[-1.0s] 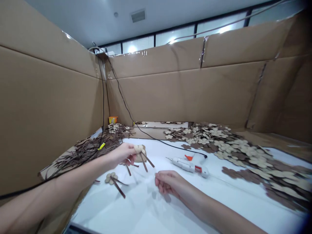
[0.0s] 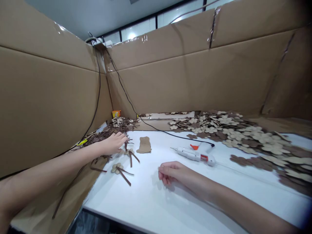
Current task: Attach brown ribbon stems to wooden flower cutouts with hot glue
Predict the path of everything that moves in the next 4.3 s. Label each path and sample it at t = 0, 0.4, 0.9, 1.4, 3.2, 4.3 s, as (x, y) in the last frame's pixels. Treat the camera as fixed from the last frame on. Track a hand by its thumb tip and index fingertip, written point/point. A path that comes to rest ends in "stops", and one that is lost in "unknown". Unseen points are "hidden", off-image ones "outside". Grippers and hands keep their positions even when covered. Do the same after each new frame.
left hand: (122, 151)/(128, 145) (114, 170)/(120, 170) (121, 176)/(124, 172) unknown

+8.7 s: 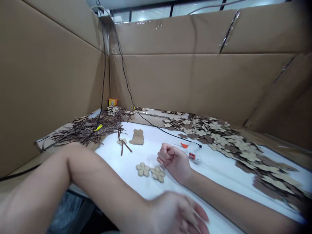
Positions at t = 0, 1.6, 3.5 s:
white hot glue gun: (189, 155) (183, 141) (183, 178)
left hand: (197, 230)/(205, 223) (111, 128)/(113, 128) (141, 173)/(148, 163)
right hand: (166, 154)/(167, 155) (185, 142)/(179, 137) (183, 173)/(180, 177)

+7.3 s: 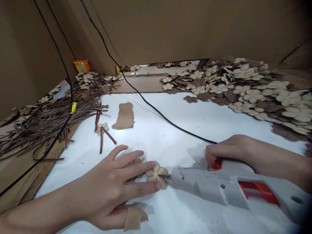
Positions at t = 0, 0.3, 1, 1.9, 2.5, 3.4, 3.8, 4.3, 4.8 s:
white hot glue gun: (229, 186) (235, 185) (210, 118) (197, 122) (200, 123) (205, 123) stops
brown ribbon strip: hidden hidden hidden hidden hidden hidden (98, 98) (159, 154) (163, 139)
left hand: (141, 213)/(162, 184) (138, 210)/(163, 185) (93, 148)/(112, 144) (96, 120)/(93, 126) (31, 75)/(42, 92) (88, 123)/(90, 126) (67, 92)/(73, 113) unknown
right hand: (220, 174)/(218, 173) (228, 174)/(224, 173) (228, 119)/(216, 112) (230, 113)/(201, 109) (189, 108)/(154, 100) (151, 159)/(130, 156) (142, 143)/(127, 105) (158, 142)/(152, 141) (162, 139)/(160, 132)

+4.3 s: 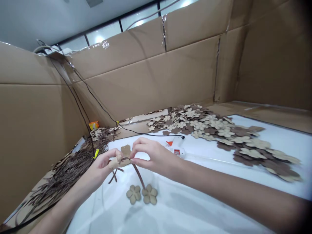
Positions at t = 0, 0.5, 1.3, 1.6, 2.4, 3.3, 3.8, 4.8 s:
brown ribbon strip: (134, 164) (138, 161) (129, 163) (126, 167) (124, 174) (127, 173) (129, 168) (128, 173)
left hand: (125, 155)/(121, 164) (129, 159)/(130, 166) (127, 156)/(128, 165) (128, 160)/(129, 165) (127, 163)/(126, 168) (128, 166)/(131, 171) (131, 167)/(134, 170) (131, 167)/(134, 169)
right hand: (133, 161)/(132, 161) (136, 160)/(138, 159) (133, 155)/(134, 160) (135, 158)/(130, 159) (131, 171)/(129, 173) (124, 164)/(131, 165) (128, 162)/(133, 163) (125, 160)/(131, 163)

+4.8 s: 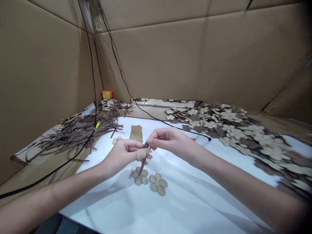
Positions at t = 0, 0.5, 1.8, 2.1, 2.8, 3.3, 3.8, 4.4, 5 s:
beige five-petal flower cutout: (140, 175) (140, 175) (140, 175) (140, 175) (140, 175) (140, 175) (139, 181) (139, 168) (149, 171)
brown ribbon strip: (145, 157) (146, 149) (144, 150) (142, 153) (138, 150) (137, 143) (138, 143) (136, 157) (135, 157)
left hand: (151, 152)/(151, 154) (142, 143)/(147, 145) (144, 140)/(148, 149) (145, 143)/(144, 149) (143, 142)/(141, 150) (141, 137)/(136, 142) (143, 138)/(139, 145) (142, 158)/(133, 161) (138, 157)/(133, 161)
right hand: (146, 142)/(150, 147) (147, 137)/(149, 144) (146, 139)/(147, 146) (146, 139)/(146, 146) (147, 136)/(144, 143) (145, 168)/(134, 172) (143, 172)/(133, 177) (145, 163)/(143, 166) (153, 168)/(147, 163)

